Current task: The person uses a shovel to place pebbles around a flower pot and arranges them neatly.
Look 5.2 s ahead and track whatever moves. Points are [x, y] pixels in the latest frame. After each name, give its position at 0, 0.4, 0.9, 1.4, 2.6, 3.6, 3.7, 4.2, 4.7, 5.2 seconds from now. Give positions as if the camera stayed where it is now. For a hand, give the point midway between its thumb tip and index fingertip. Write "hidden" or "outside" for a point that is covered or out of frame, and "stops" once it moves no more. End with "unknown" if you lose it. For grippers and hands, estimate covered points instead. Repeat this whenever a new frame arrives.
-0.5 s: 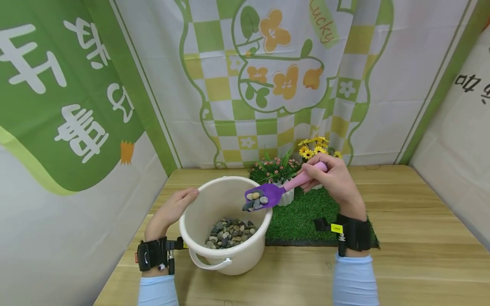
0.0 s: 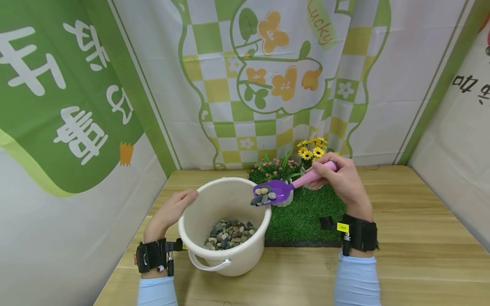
purple shovel with pink handle: [291, 186] [296, 184] [302, 183] [303, 183] [298, 190] [297, 196] [297, 196] [296, 197] [295, 202] [301, 201]
scoop of pebbles: [263, 196] [267, 192] [274, 189] [277, 190] [276, 195] [276, 201] [276, 201] [275, 199] hidden hidden
right hand: [306, 168] [311, 167] [319, 167] [318, 168] [309, 173] [306, 179] [305, 180] [306, 181] [304, 185] [311, 185]

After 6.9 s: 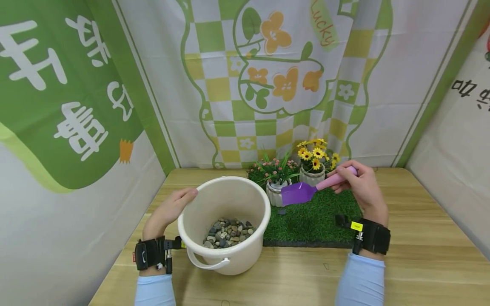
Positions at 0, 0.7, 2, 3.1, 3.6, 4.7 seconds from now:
purple shovel with pink handle: [315, 188] [314, 185] [287, 179] [265, 191] [252, 200] [243, 207]
right hand: [328, 171] [328, 168] [303, 161] [274, 169] [257, 177] [231, 188]

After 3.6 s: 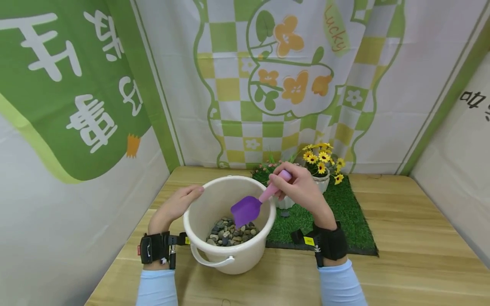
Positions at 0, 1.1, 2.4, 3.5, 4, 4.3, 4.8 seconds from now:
purple shovel with pink handle: [260, 201] [250, 207] [247, 204] [249, 210] [248, 222] [248, 225] [244, 226]
right hand: [265, 178] [238, 188] [231, 191] [236, 197] [240, 209] [246, 219] [241, 221]

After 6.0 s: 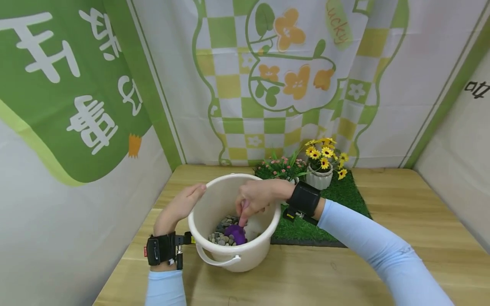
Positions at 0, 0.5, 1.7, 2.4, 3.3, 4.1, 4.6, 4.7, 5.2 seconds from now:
purple shovel with pink handle: [240, 225] [243, 225] [240, 220] [240, 212] [244, 202] [252, 190] [260, 184] [262, 183] [271, 178]
scoop of pebbles: hidden hidden [219, 233] [217, 225] [221, 217] [227, 204] [234, 195] [236, 193] [244, 184]
right hand: [237, 219] [244, 217] [240, 211] [240, 202] [245, 191] [257, 179] [266, 172] [269, 171] [280, 166]

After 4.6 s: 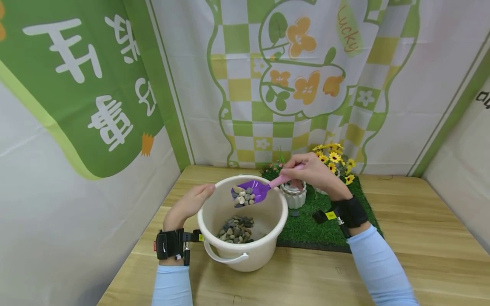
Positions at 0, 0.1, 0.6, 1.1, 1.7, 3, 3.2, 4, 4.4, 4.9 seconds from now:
purple shovel with pink handle: [269, 185] [271, 184] [280, 180] [290, 175] [307, 175] [322, 187] [321, 190] [323, 194] [323, 197] [321, 200]
scoop of pebbles: [243, 196] [245, 194] [254, 185] [263, 178] [280, 177] [294, 187] [294, 191] [296, 195] [298, 200] [298, 203]
right hand: [275, 174] [278, 173] [289, 169] [301, 165] [321, 165] [335, 178] [334, 181] [335, 184] [334, 187] [331, 189]

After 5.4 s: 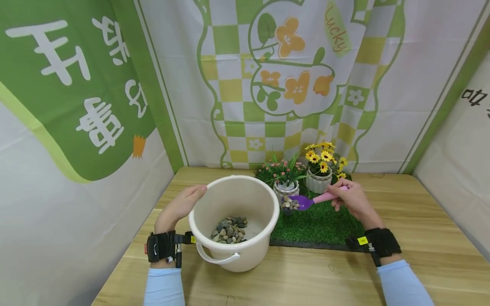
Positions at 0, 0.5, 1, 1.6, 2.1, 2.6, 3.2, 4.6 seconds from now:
purple shovel with pink handle: [312, 201] [311, 203] [313, 204] [317, 204] [324, 202] [324, 203] [331, 195] [338, 190]
right hand: [320, 190] [319, 191] [321, 192] [325, 192] [333, 190] [332, 188] [339, 184] [345, 178]

